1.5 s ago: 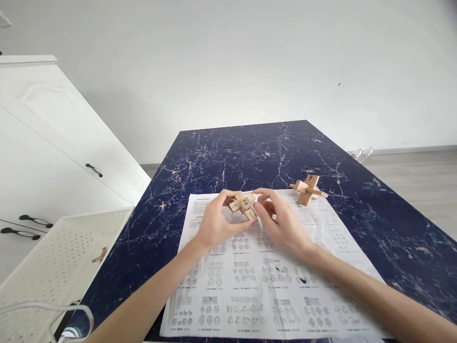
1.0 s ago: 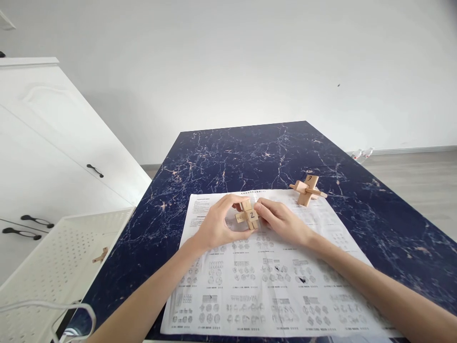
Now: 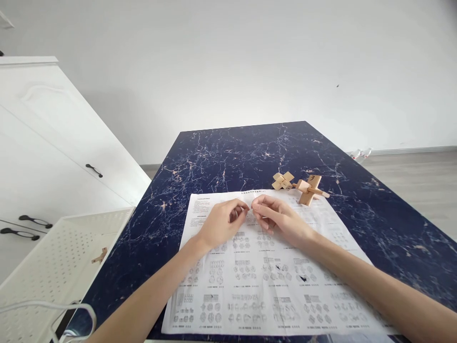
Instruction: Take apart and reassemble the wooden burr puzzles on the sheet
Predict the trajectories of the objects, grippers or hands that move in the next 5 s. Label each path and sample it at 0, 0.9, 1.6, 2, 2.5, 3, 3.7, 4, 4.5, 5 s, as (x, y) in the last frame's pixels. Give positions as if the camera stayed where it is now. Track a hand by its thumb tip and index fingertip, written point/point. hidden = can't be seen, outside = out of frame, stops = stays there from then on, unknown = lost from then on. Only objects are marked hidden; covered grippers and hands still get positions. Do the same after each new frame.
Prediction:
flat wooden slat with side notch, marked 1: (303, 187) (303, 187) (303, 187) (303, 187) (303, 187) (284, 192) (247, 202) (241, 201) (235, 195) (234, 195)
flat wooden slat with closed slot, marked 2: (310, 190) (310, 190) (310, 190) (310, 190) (310, 190) (310, 174) (258, 208) (254, 202) (248, 197) (245, 200)
flat wooden slat with side notch, marked 3: (318, 192) (318, 192) (318, 192) (318, 192) (318, 192) (318, 186) (258, 218) (260, 215) (256, 207) (250, 198)
left hand: (248, 212)/(249, 215) (248, 220)/(242, 228) (247, 220)/(241, 228) (247, 221)/(242, 228) (248, 221)/(251, 223) (248, 221)/(251, 223) (240, 206)/(256, 195) (252, 214)/(254, 194) (246, 211)/(245, 186) (253, 217)/(238, 181)
right hand: (251, 205)/(254, 212) (249, 210)/(253, 218) (248, 210)/(252, 218) (247, 206)/(252, 218) (303, 172)/(298, 192) (294, 176)/(293, 184) (247, 226)/(270, 248) (246, 217)/(262, 239) (248, 210)/(263, 232) (256, 204)/(254, 209)

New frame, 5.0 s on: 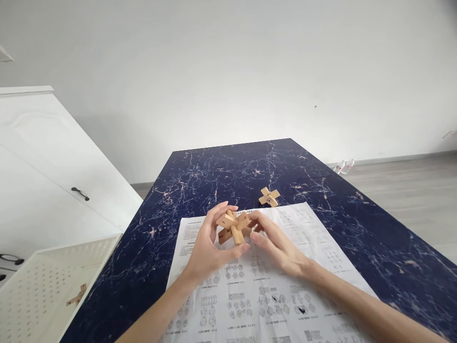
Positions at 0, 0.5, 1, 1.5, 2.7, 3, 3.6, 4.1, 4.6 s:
flat wooden slat with side notch, marked 1: (227, 222) (242, 231) (242, 231) (248, 244) (194, 230) (184, 228) stops
flat wooden slat with closed slot, marked 2: (236, 232) (244, 237) (246, 239) (243, 225) (242, 235) (237, 233) (229, 231) (223, 236) (225, 243)
flat wooden slat with side notch, marked 3: (243, 224) (232, 237) (234, 240) (235, 229) (235, 236) (243, 229) (247, 231) (240, 230) (236, 240)
left hand: (247, 244)/(231, 205) (257, 260)/(239, 210) (258, 264)/(253, 223) (253, 253)/(253, 242) (256, 266)/(236, 206) (250, 255)/(239, 211) (234, 248)/(235, 209) (237, 250)/(239, 214) (244, 258)/(246, 219)
right hand: (250, 231)/(248, 235) (247, 223)/(258, 241) (249, 221)/(251, 244) (250, 217)/(254, 239) (249, 221)/(256, 243) (253, 215)/(263, 236) (253, 213)/(266, 231) (247, 227)/(241, 214) (251, 227)/(241, 213)

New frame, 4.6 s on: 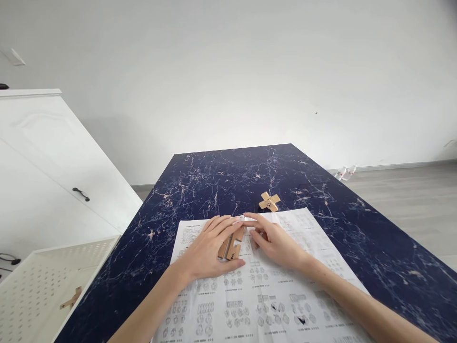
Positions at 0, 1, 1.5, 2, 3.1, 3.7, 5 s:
flat wooden slat with closed slot, marked 2: (224, 248) (193, 230) stops
flat wooden slat with side notch, marked 3: (235, 244) (201, 227) stops
left hand: (244, 264)/(246, 223) (221, 234)/(230, 237) (228, 256)/(230, 270) stops
right hand: (251, 232)/(241, 217) (250, 234)/(242, 228) (249, 235)/(242, 236) (250, 236)/(243, 240) (271, 200)/(265, 210) (268, 205)/(271, 210) (269, 205)/(268, 204)

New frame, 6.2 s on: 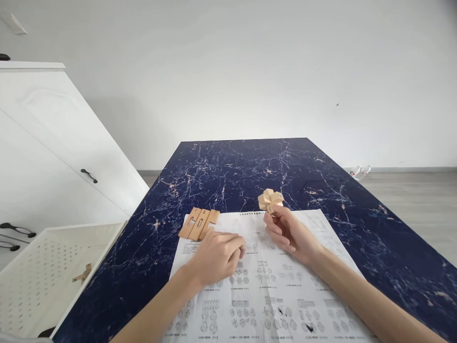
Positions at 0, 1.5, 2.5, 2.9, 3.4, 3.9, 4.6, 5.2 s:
pale notched wooden block: (266, 200) (239, 229) (242, 240) (246, 243) (243, 241) (225, 227) hidden hidden
pale notched wooden block: (271, 200) (246, 232) (246, 237) (245, 229) (247, 227) (261, 217) (237, 230) (229, 224)
pale notched wooden key block: (276, 199) (256, 233) (255, 236) (255, 237) (257, 236) (255, 222) (255, 217) (238, 236)
left hand: (234, 245)/(240, 257) (253, 249)/(250, 221) (258, 259)/(252, 241) (255, 251)/(249, 226) (258, 256)/(253, 218) (246, 239)/(238, 204) (243, 242)/(240, 213) (228, 230)/(236, 210)
right hand: (270, 205)/(272, 224) (251, 238)/(258, 249) (256, 240)/(255, 242) (256, 237)/(264, 249) (257, 238)/(262, 249) (269, 218)/(276, 237) (266, 219)/(265, 226) (254, 234)/(250, 239)

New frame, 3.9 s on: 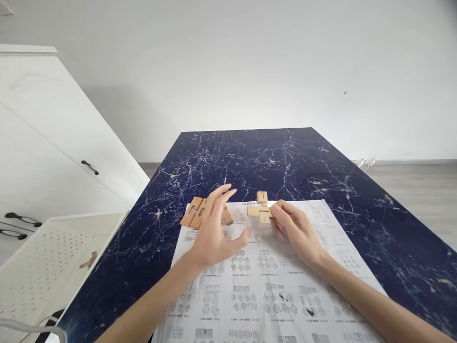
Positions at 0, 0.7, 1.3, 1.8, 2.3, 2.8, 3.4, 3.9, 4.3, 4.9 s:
pale notched wooden block: (263, 207) (238, 220) (229, 213) stops
pale notched wooden key block: (256, 212) (256, 206) (239, 224) stops
left hand: (248, 227)/(240, 192) (244, 230)/(241, 202) (229, 219)/(238, 199) (226, 219)/(238, 211) (214, 245)/(217, 259) (200, 287)/(206, 303) (200, 295)/(206, 305) (200, 293)/(207, 303) (200, 292)/(206, 302) (201, 290)/(207, 298)
right hand: (271, 206)/(278, 225) (268, 207)/(266, 215) (256, 223)/(252, 228) (254, 226)/(254, 233) (265, 253)/(262, 258) (282, 302)/(272, 294) (284, 308)/(273, 299) (286, 310)/(274, 301) (285, 308)/(274, 304) (286, 310)/(274, 306)

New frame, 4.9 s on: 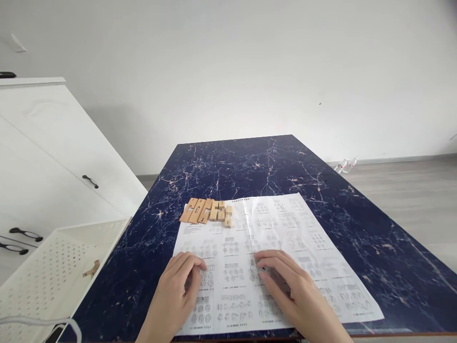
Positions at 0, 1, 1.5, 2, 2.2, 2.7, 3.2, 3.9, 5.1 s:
flat wooden slat with side notch, marked 1: (188, 211) (188, 211) (191, 207) (190, 213) (189, 232) (211, 260) stops
flat wooden slat with closed slot, marked 2: (196, 212) (196, 212) (200, 209) (198, 215) (199, 236) (222, 276) (222, 276) (221, 276) (234, 267)
flat wooden slat with side notch, marked 3: (206, 212) (206, 212) (207, 211) (203, 221) (203, 245) (236, 286) (238, 289) (251, 293) (259, 290)
left hand: (199, 266)/(204, 274) (199, 264)/(204, 274) (203, 233)/(203, 223) (203, 238)/(202, 224) (201, 266)/(204, 248) (210, 280)/(206, 261) (209, 266)/(203, 267) (228, 284)/(213, 279) (232, 289)/(235, 277)
right hand: (263, 273)/(256, 273) (264, 273)/(256, 273) (264, 276)/(257, 276) (266, 276)/(258, 276) (265, 277)/(257, 277) (260, 288)/(251, 269) (238, 310)/(234, 261) (256, 298)/(259, 291) (271, 294)/(261, 314)

